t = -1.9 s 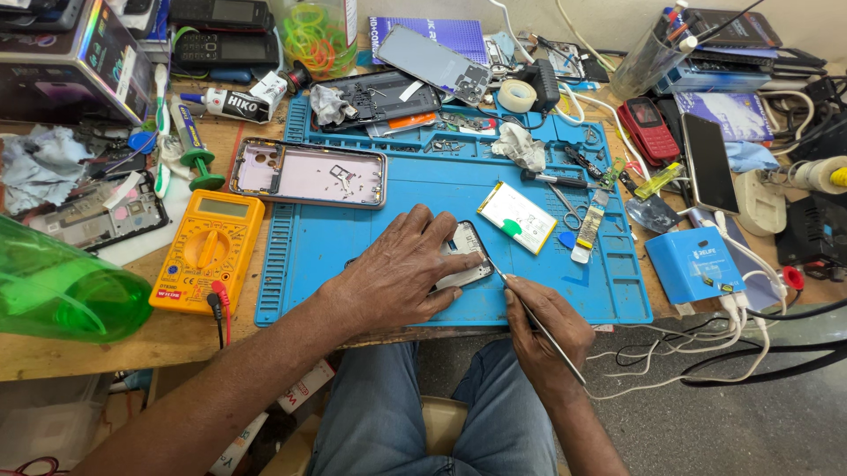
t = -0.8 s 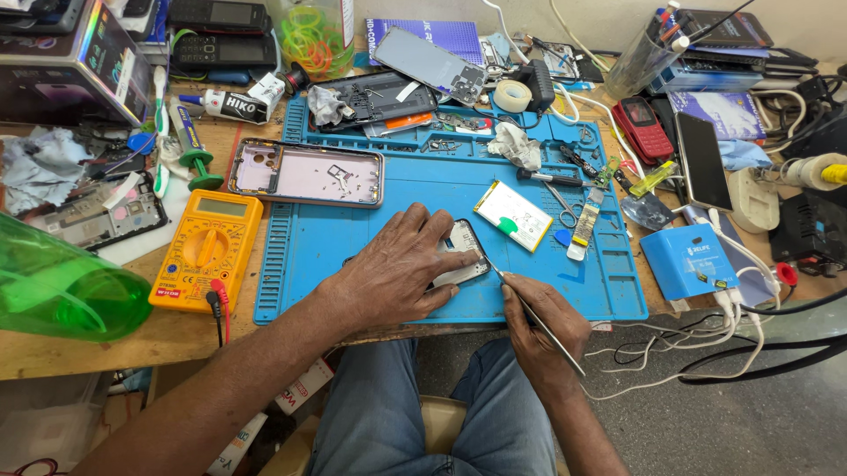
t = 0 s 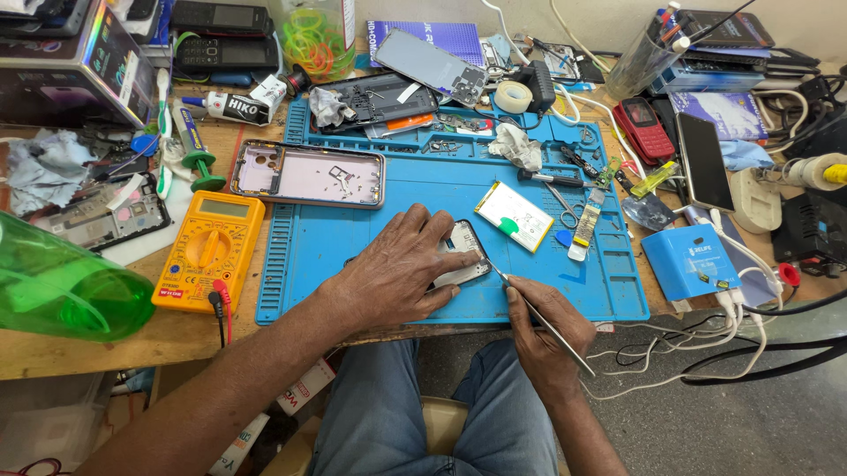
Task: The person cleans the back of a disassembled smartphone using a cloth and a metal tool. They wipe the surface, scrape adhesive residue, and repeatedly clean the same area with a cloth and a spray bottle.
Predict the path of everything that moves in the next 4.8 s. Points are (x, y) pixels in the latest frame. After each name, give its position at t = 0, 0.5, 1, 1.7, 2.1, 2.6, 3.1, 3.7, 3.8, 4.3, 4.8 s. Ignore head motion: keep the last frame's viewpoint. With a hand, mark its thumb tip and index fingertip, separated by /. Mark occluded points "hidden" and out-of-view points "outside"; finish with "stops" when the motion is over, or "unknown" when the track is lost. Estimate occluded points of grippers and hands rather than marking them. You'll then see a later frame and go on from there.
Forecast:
disassembled smartphone frame: (457, 255) (458, 255) (457, 253) (457, 256) (459, 269) (442, 273) (463, 257) (455, 286) (448, 281) (452, 276) (451, 273)
thin metal scraping tool: (541, 319) (538, 318) (538, 320) (534, 321) (578, 339) (656, 385) (567, 381) (520, 285) (512, 280) (580, 322) (535, 338)
left hand: (452, 292)/(477, 260) (453, 293)/(478, 259) (452, 292)/(478, 258) (452, 292)/(478, 260) (464, 310)/(478, 261) (452, 328)/(433, 306) (457, 300)/(452, 230) (437, 365)/(466, 296) (437, 346)/(473, 295) (440, 334)/(471, 292) (441, 334)/(471, 294)
right hand: (510, 290)/(513, 279) (507, 289)/(509, 278) (508, 292)/(511, 280) (506, 291)/(508, 277) (545, 316)/(544, 302) (624, 364)/(612, 344) (548, 350)/(553, 313) (479, 285)/(486, 240) (474, 280)/(478, 238) (570, 297)/(550, 268) (501, 309)/(503, 287)

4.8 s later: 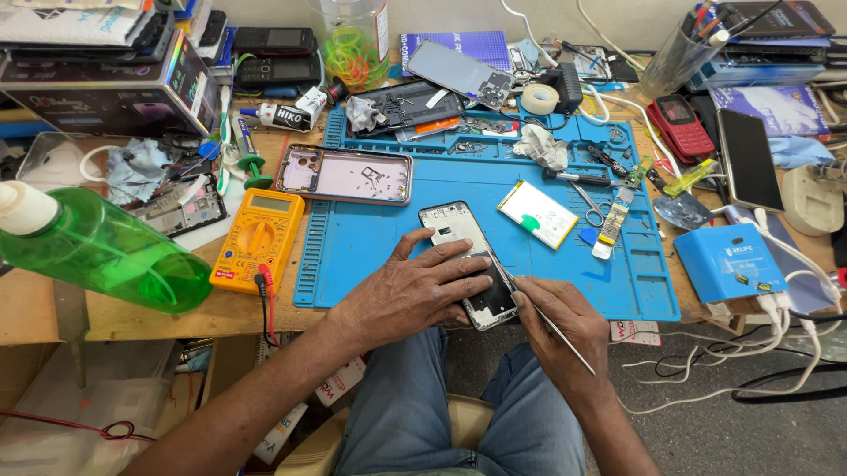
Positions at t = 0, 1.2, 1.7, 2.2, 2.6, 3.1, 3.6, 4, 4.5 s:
thin metal scraping tool: (552, 325) (550, 327) (545, 327) (540, 325) (537, 323) (528, 297) (515, 267) (638, 261) (580, 225)
right hand: (518, 298)/(519, 276) (517, 299)/(517, 278) (514, 299)/(514, 276) (507, 291)/(505, 269) (505, 286)/(504, 263) (502, 271)/(500, 250) (489, 253)/(487, 233) (594, 238)/(595, 226) (547, 161)/(555, 151)

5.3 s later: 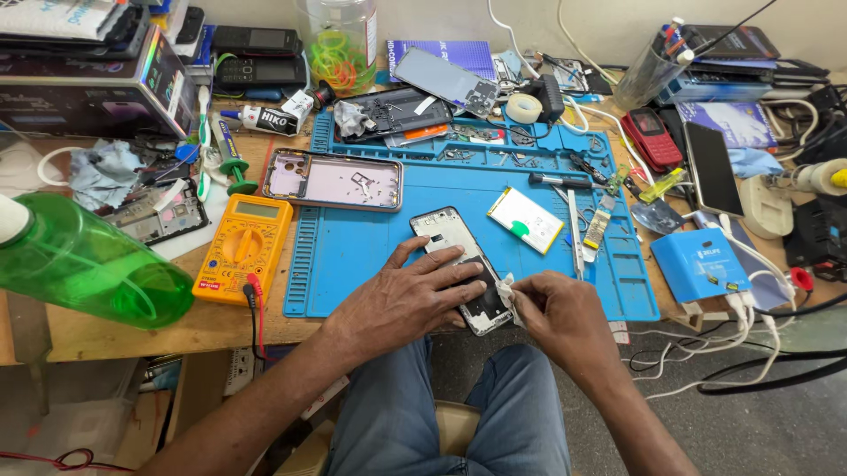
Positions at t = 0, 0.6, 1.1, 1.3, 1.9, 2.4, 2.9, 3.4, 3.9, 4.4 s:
small crumpled white cloth: (508, 294) (496, 284) (487, 266) (460, 238) (475, 249) (469, 247) (466, 241) (459, 233) (451, 223) (446, 213)
right hand: (516, 296)/(516, 293) (504, 280)/(513, 282) (495, 268)/(502, 267) (469, 232)/(477, 230) (483, 253)/(493, 253) (476, 250)/(489, 250) (476, 247)/(486, 247) (469, 233)/(476, 232) (462, 224)/(468, 222) (457, 220)/(463, 218)

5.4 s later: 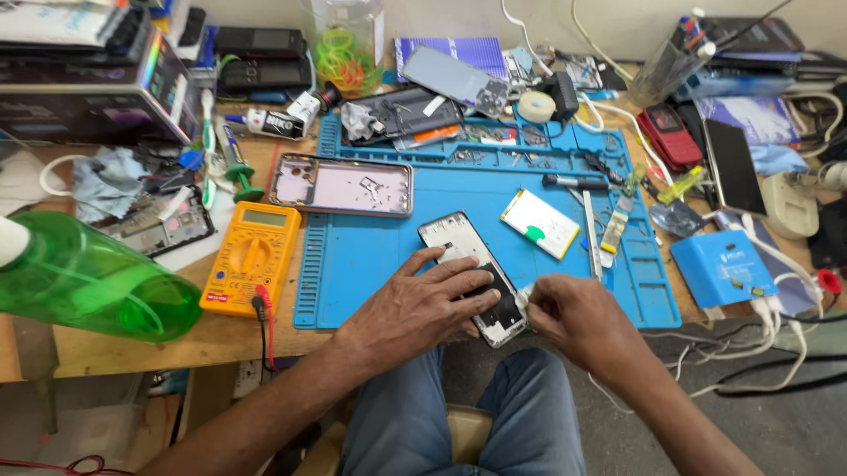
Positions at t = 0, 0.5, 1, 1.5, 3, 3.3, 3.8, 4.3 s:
disassembled smartphone frame: (472, 278) (475, 279) (474, 275) (476, 277) (474, 280) (475, 277) (463, 286) (423, 268)
small crumpled white cloth: (524, 299) (493, 261) (540, 318) (530, 309) (521, 268) (551, 314) (525, 313) (500, 311)
left hand: (470, 333)/(495, 295) (472, 333)/(498, 296) (472, 327)/(499, 291) (477, 331)/(499, 293) (469, 335)/(502, 303) (472, 335)/(506, 302) (458, 351)/(495, 317) (419, 322)/(451, 305)
right hand: (524, 300)/(538, 299) (504, 269)/(514, 269) (546, 314)/(544, 306) (530, 302)/(536, 303) (533, 269)/(531, 265) (558, 307)/(555, 301) (528, 334)/(525, 330) (502, 332)/(514, 317)

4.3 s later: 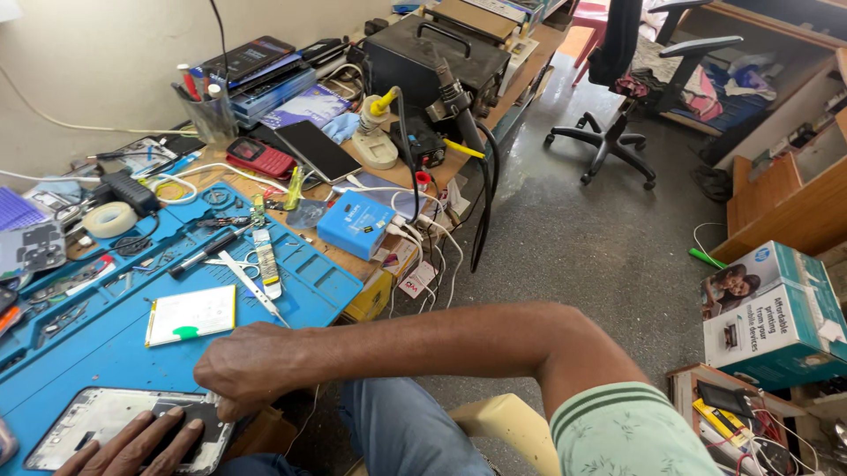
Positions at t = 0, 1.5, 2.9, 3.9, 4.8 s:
disassembled smartphone frame: (130, 431) (90, 420) (55, 467) stops
small crumpled white cloth: (216, 397) (235, 326) outside outside outside
left hand: (181, 475)/(195, 426) (162, 455)/(158, 402) outside outside unknown
right hand: (233, 410)/(235, 387) (258, 335)/(237, 313) outside outside outside

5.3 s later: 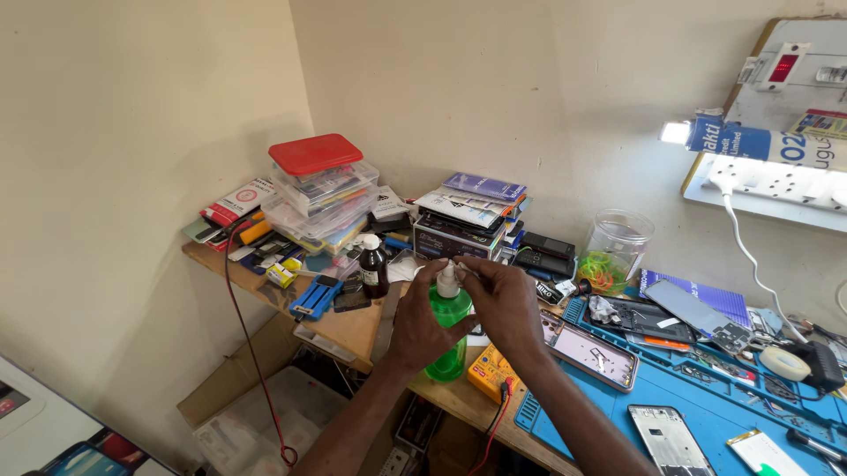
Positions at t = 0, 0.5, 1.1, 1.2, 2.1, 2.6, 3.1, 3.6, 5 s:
disassembled smartphone frame: (671, 444) (671, 444) (671, 444) (671, 444) (693, 442) (692, 439) (693, 445) (692, 450) (686, 444)
small crumpled white cloth: (459, 271) (471, 275) (705, 462) outside outside (728, 459) hidden hidden (695, 390)
left hand: (478, 319)/(442, 262) (483, 313)/(453, 264) (565, 420)/(562, 378) outside/(676, 450) outside outside outside outside outside
right hand: (462, 273)/(462, 260) (471, 276)/(467, 261) (702, 470)/(695, 444) outside outside (728, 463)/(735, 468) (712, 428)/(714, 429) (703, 416)/(711, 422) (697, 394)/(700, 391)

